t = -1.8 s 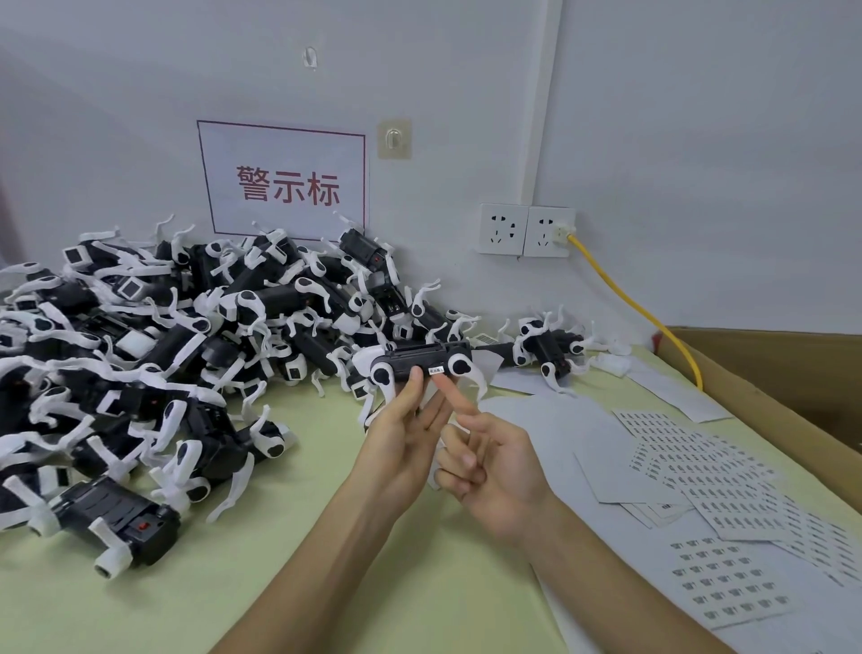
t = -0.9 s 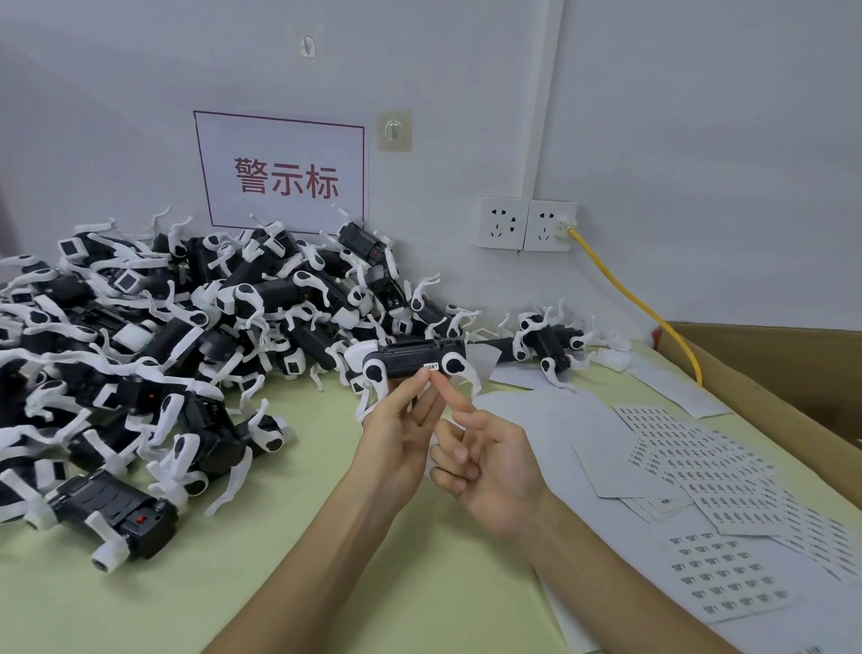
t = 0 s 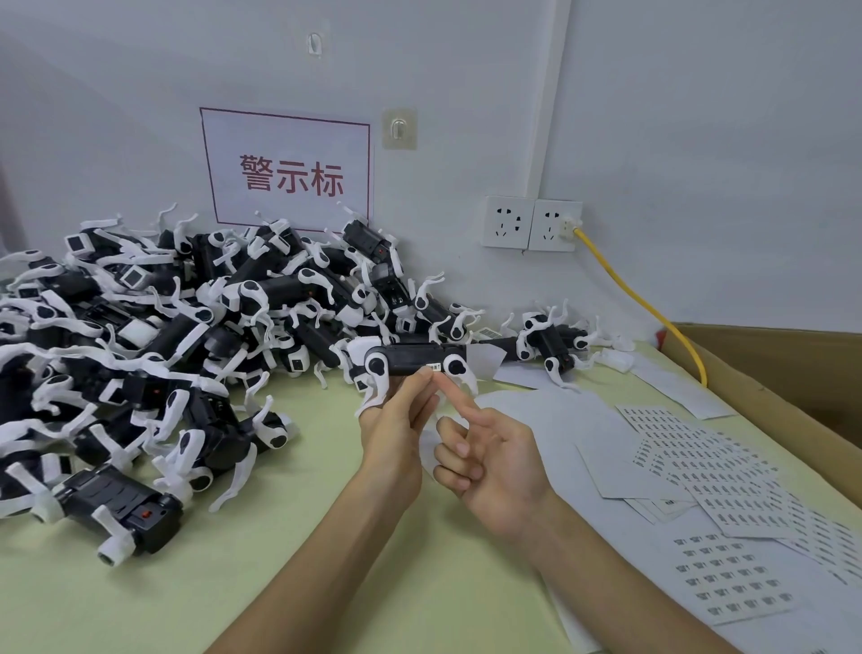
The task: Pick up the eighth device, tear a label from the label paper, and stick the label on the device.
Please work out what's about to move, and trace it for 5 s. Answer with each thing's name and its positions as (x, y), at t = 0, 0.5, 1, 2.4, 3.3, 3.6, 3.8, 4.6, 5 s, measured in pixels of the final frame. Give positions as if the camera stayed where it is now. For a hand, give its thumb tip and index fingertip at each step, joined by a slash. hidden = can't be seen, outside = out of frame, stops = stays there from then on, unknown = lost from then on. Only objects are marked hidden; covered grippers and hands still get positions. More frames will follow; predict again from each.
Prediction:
black and white robot dog toy: (415, 357) (414, 357) (407, 361) (378, 358) (416, 350) (437, 348) (437, 353) (444, 358) (464, 359)
left hand: (429, 372)/(428, 379) (431, 373)/(429, 379) (421, 376)/(416, 383) (392, 364)/(394, 374) (431, 364)/(433, 379) (425, 353)/(453, 366) (451, 368)/(456, 368) (452, 376)/(460, 369) (436, 383)/(456, 358)
right hand: (452, 412)/(424, 375) (454, 408)/(425, 374) (455, 410)/(418, 378) (470, 391)/(424, 374) (484, 381)/(469, 359) (456, 391)/(458, 348) (456, 391)/(463, 348) (460, 401)/(458, 357) (499, 363)/(472, 374)

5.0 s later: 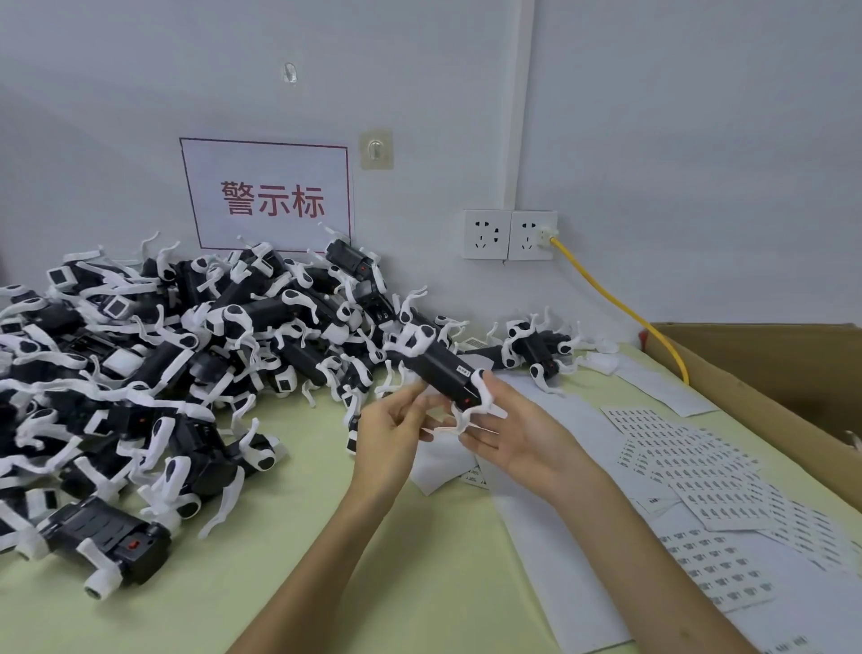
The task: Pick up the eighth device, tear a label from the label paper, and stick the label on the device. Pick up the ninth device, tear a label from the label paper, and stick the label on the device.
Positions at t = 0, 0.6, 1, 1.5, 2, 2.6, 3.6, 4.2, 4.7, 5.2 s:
black and white robot dog toy: (356, 422) (371, 403) (362, 382) (401, 375) (442, 392) (436, 374) (455, 393) (358, 365) (349, 377) (335, 384)
left hand: (420, 396)/(438, 371) (375, 424)/(357, 359) (349, 407)/(344, 366) (369, 377)/(384, 369) (389, 364)/(415, 375) (420, 371)/(452, 373) (446, 401)/(466, 379) (351, 357)/(378, 353) (339, 368)/(361, 371) (336, 375)/(348, 385)
right hand: (478, 373)/(455, 386) (652, 369)/(625, 355) (579, 366)/(557, 360) (523, 363)/(507, 352) (468, 396)/(462, 380) (452, 419)/(451, 367) (477, 387)/(465, 380) (478, 400)/(519, 358) (467, 410)/(498, 361) (426, 453)/(398, 445)

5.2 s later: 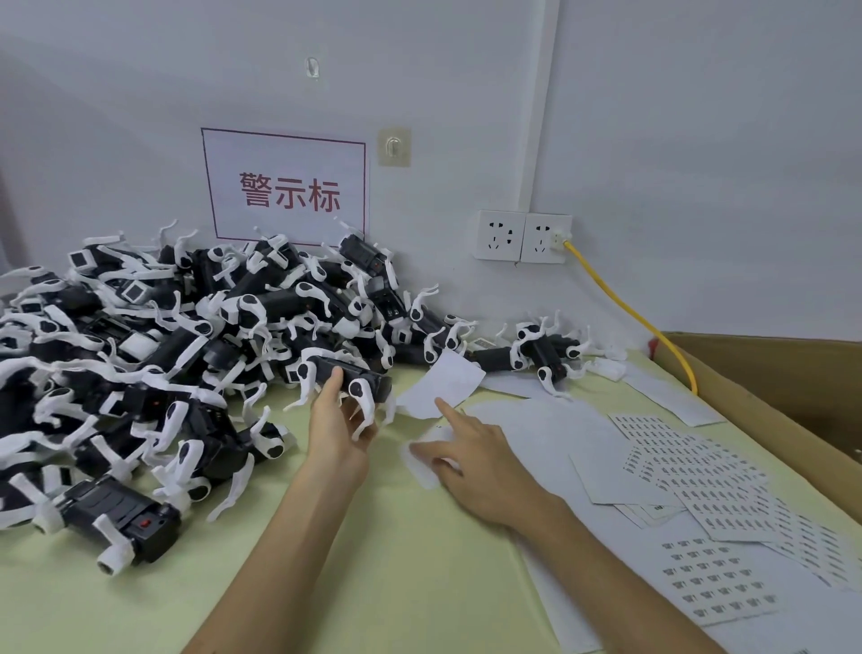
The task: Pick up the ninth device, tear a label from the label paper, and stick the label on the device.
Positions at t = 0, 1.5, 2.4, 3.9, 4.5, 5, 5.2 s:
black and white robot dog toy: (347, 376) (405, 370) (363, 365) (295, 365) (360, 349) (351, 347) (354, 344)
partly used white label sheet: (440, 386) (457, 432) (432, 408) (438, 456) stops
left hand: (348, 368)/(359, 379) (455, 409)/(415, 385) (425, 382)/(381, 376) (355, 358)/(315, 376) (405, 358)/(378, 367) stops
right hand: (433, 449)/(406, 440) (499, 369)/(501, 357) (429, 407)/(443, 394) (463, 397)/(451, 387) (448, 401)/(440, 397) (450, 388)/(439, 382) (442, 395)/(434, 400)

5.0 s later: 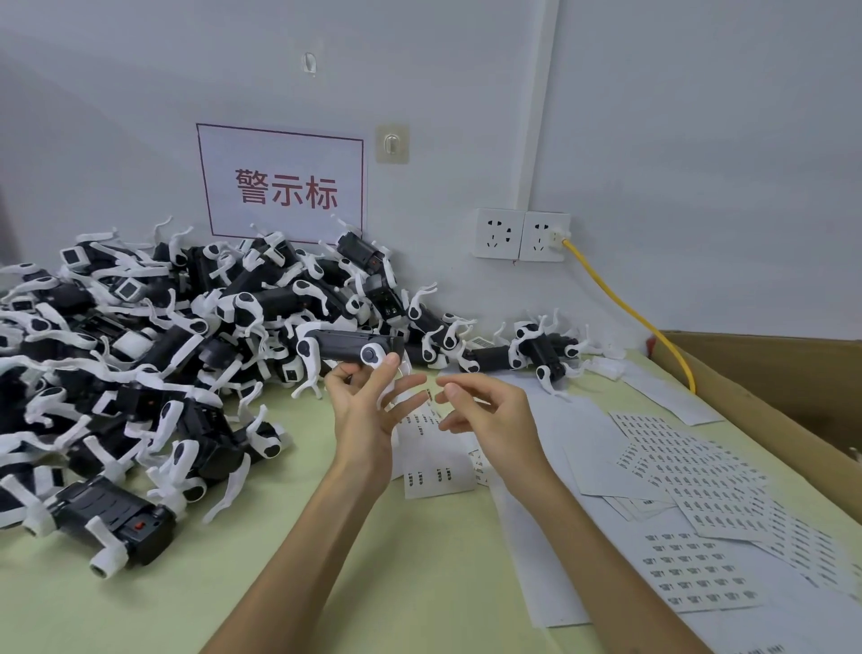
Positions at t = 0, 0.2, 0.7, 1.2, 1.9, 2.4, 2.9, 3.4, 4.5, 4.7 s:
black and white robot dog toy: (349, 345) (352, 343) (384, 338) (400, 346) (411, 356) (416, 367) (384, 364) (396, 362) (390, 365) (390, 366)
left hand: (393, 354)/(369, 362) (398, 357)/(372, 364) (441, 377)/(392, 367) (450, 393)/(407, 369) (463, 408)/(440, 346) (417, 367)/(434, 358) (402, 365)/(418, 376) (420, 369)/(450, 382) (419, 369)/(440, 393) (421, 372)/(442, 394)
right hand: (449, 387)/(438, 381) (441, 395)/(433, 399) (432, 397)/(438, 403) (440, 399)/(445, 404) (434, 395)/(480, 330) (444, 385)/(479, 335) (416, 414)/(391, 381) (426, 414)/(406, 372) stops

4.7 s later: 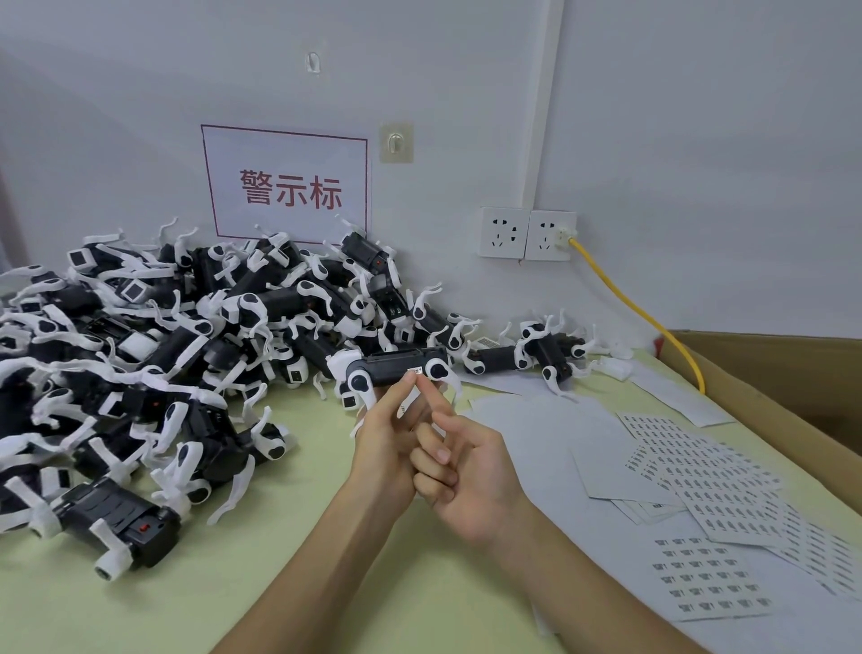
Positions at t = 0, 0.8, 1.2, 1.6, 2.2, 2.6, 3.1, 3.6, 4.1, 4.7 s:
black and white robot dog toy: (395, 367) (393, 368) (392, 368) (388, 372) (386, 380) (388, 377) (380, 375) (358, 366) (377, 366) (422, 367)
left hand: (425, 373)/(447, 396) (425, 370)/(443, 393) (422, 372)/(440, 398) (418, 377)/(419, 391) (408, 385)/(403, 404) (409, 385)/(404, 406) (401, 384)/(399, 406) (375, 369)/(379, 379) (398, 370)/(405, 378) (446, 376)/(445, 367)
right hand: (426, 419)/(409, 379) (426, 417)/(407, 379) (426, 414)/(406, 380) (426, 416)/(406, 386) (427, 418)/(403, 390) (428, 412)/(406, 386) (415, 416)/(398, 382) (417, 423)/(436, 352) (419, 415)/(430, 361) (432, 414)/(447, 358)

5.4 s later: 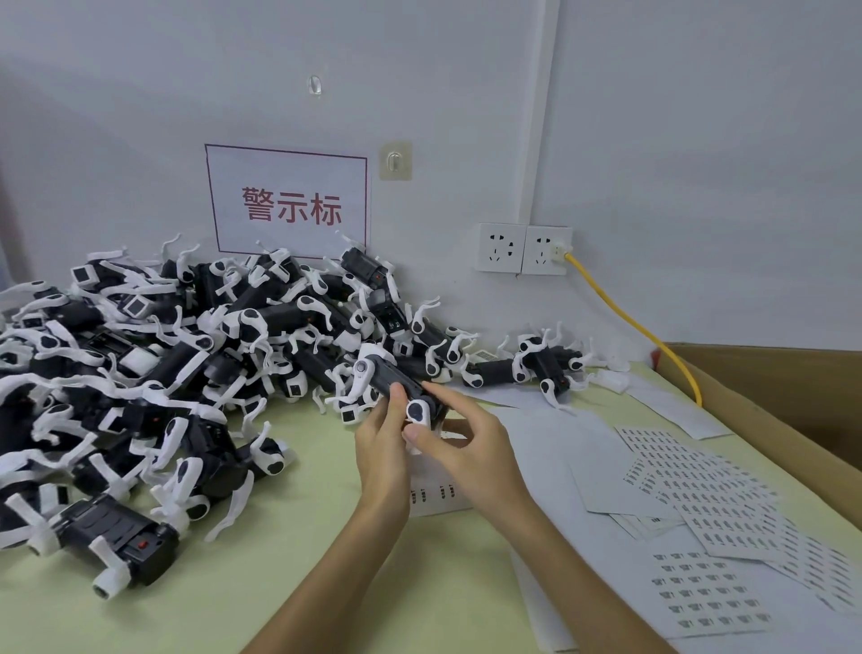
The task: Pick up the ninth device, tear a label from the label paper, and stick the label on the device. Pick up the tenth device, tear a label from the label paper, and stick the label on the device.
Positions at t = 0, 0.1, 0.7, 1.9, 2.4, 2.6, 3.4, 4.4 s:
black and white robot dog toy: (401, 388) (410, 387) (815, 413) hidden hidden hidden hidden hidden
black and white robot dog toy: (350, 395) (350, 395) (350, 395) (350, 395) (365, 384) (377, 391) (436, 387) (457, 368)
left hand: (394, 383)/(421, 396) (381, 388)/(420, 399) (396, 418)/(405, 403) (382, 413)/(343, 379) (346, 396)/(341, 381) (327, 391)/(338, 386) (379, 368)/(399, 387) (433, 362)/(465, 393)
right hand: (408, 425)/(420, 383) (418, 416)/(424, 388) (727, 403)/(707, 404) (570, 389)/(563, 386) (558, 391)/(547, 388) (555, 390)/(542, 387) (451, 428)/(470, 357) (463, 392)/(473, 382)

